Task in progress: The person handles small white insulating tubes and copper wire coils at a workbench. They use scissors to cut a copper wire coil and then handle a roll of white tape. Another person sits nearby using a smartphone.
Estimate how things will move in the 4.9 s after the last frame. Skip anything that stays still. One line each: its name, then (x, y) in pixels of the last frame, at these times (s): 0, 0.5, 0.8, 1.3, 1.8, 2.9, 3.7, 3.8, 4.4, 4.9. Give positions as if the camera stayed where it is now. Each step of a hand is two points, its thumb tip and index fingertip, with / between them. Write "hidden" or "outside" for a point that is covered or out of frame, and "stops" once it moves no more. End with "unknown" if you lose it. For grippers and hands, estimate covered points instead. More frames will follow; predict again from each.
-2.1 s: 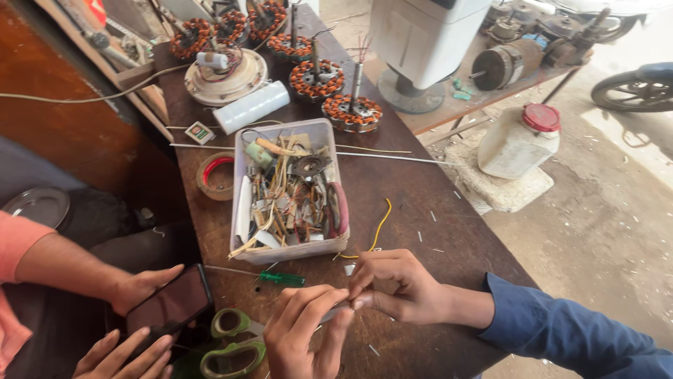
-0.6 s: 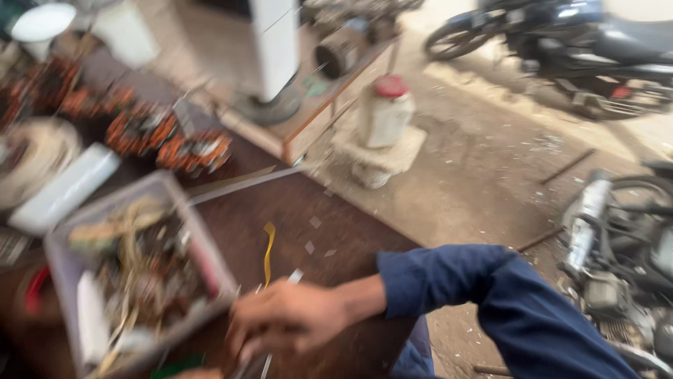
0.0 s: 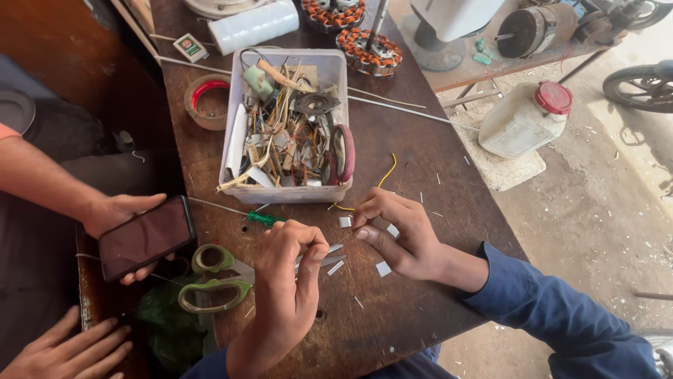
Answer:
thin copper wire strand: (342, 239) (341, 239) (339, 239) (339, 240) (343, 240) (337, 242) (345, 249) (346, 251) (349, 259) (348, 261)
left hand: (323, 238)/(316, 242) (319, 236)/(313, 242) (316, 238)/(309, 243) (316, 245)/(309, 248) (316, 247)/(310, 251) (324, 238)/(318, 233) (338, 246)/(332, 236) (339, 251)/(333, 240) (347, 259)/(338, 246) (343, 257)/(335, 246)
right hand: (358, 233)/(361, 224) (362, 235)/(364, 225) (364, 233)/(366, 226) (365, 231)/(366, 226) (370, 233)/(372, 227) (350, 248)/(352, 235) (353, 252)/(355, 246) (354, 255)/(357, 251) (358, 265)/(357, 257) (357, 266)/(358, 259)

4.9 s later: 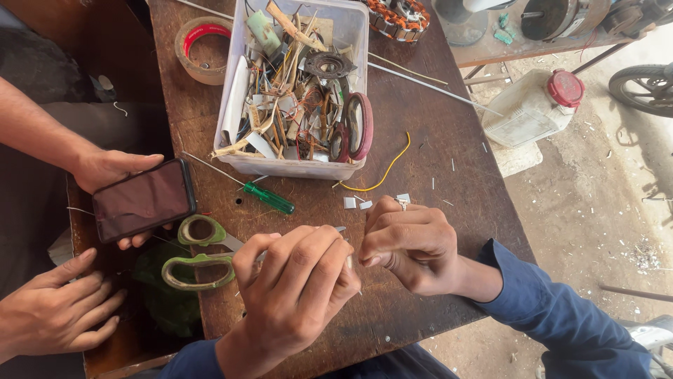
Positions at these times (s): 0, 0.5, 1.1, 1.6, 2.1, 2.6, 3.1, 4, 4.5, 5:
thin copper wire strand: (355, 259) (357, 245) (354, 243) (343, 234) (344, 234) (339, 232) (337, 241) (338, 262) (346, 278) (348, 273)
left hand: (350, 254)/(344, 243) (353, 251)/(345, 235) (339, 246)/(341, 235) (336, 252)/(338, 238) (327, 245)/(335, 218) (330, 241)/(327, 229) (328, 246)/(327, 240) (333, 258)/(325, 255) (340, 264)/(333, 259) (352, 267)/(334, 257)
right hand: (365, 264)/(365, 257) (366, 251)/(369, 241) (357, 246)/(362, 239) (349, 236)/(347, 232) (350, 237)/(352, 234) (344, 233)/(346, 228) (339, 241)/(332, 237) (355, 273)/(351, 275) (367, 283)/(372, 284) (367, 274)/(370, 274)

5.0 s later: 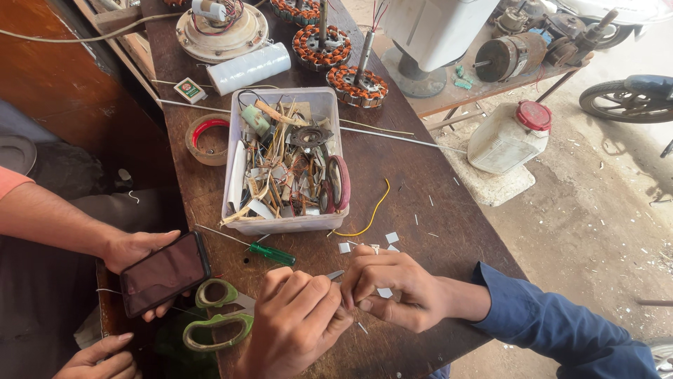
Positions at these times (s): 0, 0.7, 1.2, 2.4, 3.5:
thin copper wire strand: (352, 306) (350, 281) (352, 277) (344, 270) (347, 260)
left hand: (355, 301)/(338, 294) (343, 291)/(334, 274) (347, 279)/(340, 262) (337, 279)/(335, 277) (330, 277)/(328, 272)
right hand: (369, 305)/(372, 304) (364, 284)/(364, 283) (369, 282)/(364, 278) (357, 272)/(356, 271) (365, 255)/(366, 254)

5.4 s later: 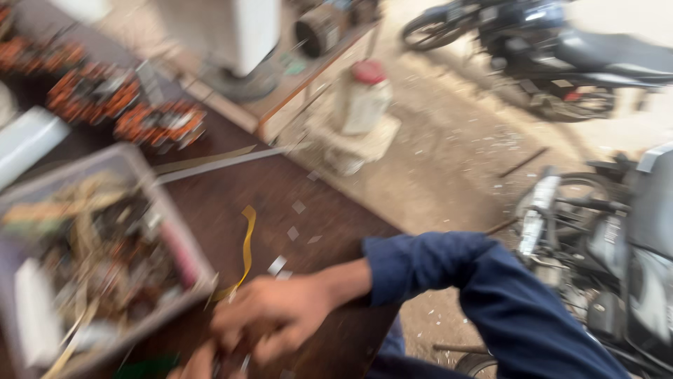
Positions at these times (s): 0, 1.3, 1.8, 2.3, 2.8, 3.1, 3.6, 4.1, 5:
right hand: (258, 360)/(248, 345) (248, 284)/(251, 282) (241, 256)/(234, 262) (194, 310)/(193, 318) outside (181, 374)/(142, 370) (175, 349)/(114, 322) (173, 311)/(135, 267) (187, 282)/(169, 254)

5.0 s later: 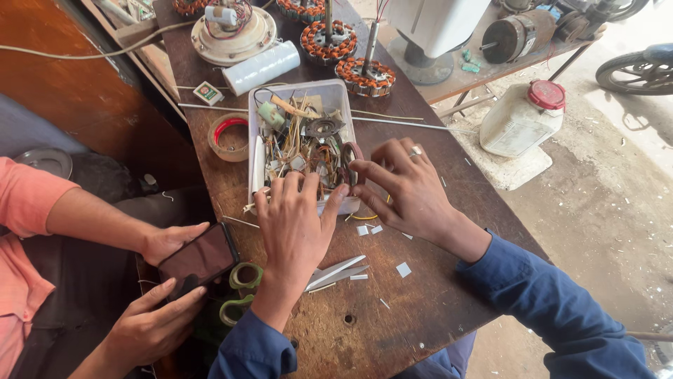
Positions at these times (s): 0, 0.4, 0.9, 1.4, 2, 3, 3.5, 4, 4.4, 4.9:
maroon-handled scissors: (351, 165) (351, 165) (357, 162) (384, 140) (397, 119) (392, 117) (407, 106) (435, 111) (387, 118) (370, 136)
small copper wire coil: hidden hidden hidden hidden hidden (315, 154) (309, 152) (316, 160) (313, 167) (308, 176)
left hand: (341, 192)/(315, 188) (338, 189)/(319, 180) (334, 189)/(322, 194) (345, 194)/(328, 182) (333, 187)/(321, 174) (315, 171)/(312, 152) (302, 165)/(311, 150) (307, 167)/(317, 157) (309, 172)/(314, 165) (296, 175)/(294, 172)
right hand: (359, 195)/(355, 169) (350, 202)/(348, 184) (364, 193)/(358, 174) (408, 166)/(412, 148) (448, 135)/(441, 99) (405, 144)/(410, 129) (404, 134)/(394, 137) (404, 140)/(401, 133) (387, 154)/(396, 135) (378, 172)/(375, 149)

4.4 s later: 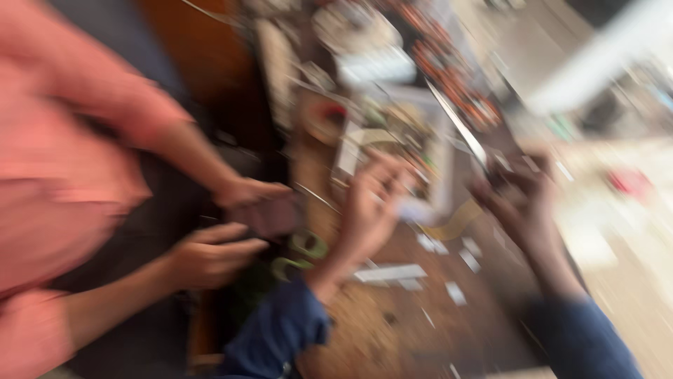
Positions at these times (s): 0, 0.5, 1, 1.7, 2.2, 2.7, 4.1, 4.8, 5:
maroon-handled scissors: (478, 153) (461, 163) (465, 185) (455, 184) (466, 182) (456, 180) stops
small copper wire coil: (410, 172) (405, 178) (392, 170) (387, 175) stops
left hand: (406, 175)/(412, 171) (395, 174)/(393, 171) (386, 170)/(382, 165) (378, 171)/(375, 166) (377, 171)/(374, 166) stops
right hand: (472, 185)/(486, 170) (462, 198)/(465, 176) (458, 231)/(460, 199) (454, 225)/(460, 212) (456, 223)/(468, 209) (454, 225)/(465, 213) (452, 230)/(458, 210) (451, 230)/(456, 209) (452, 230)/(459, 214)

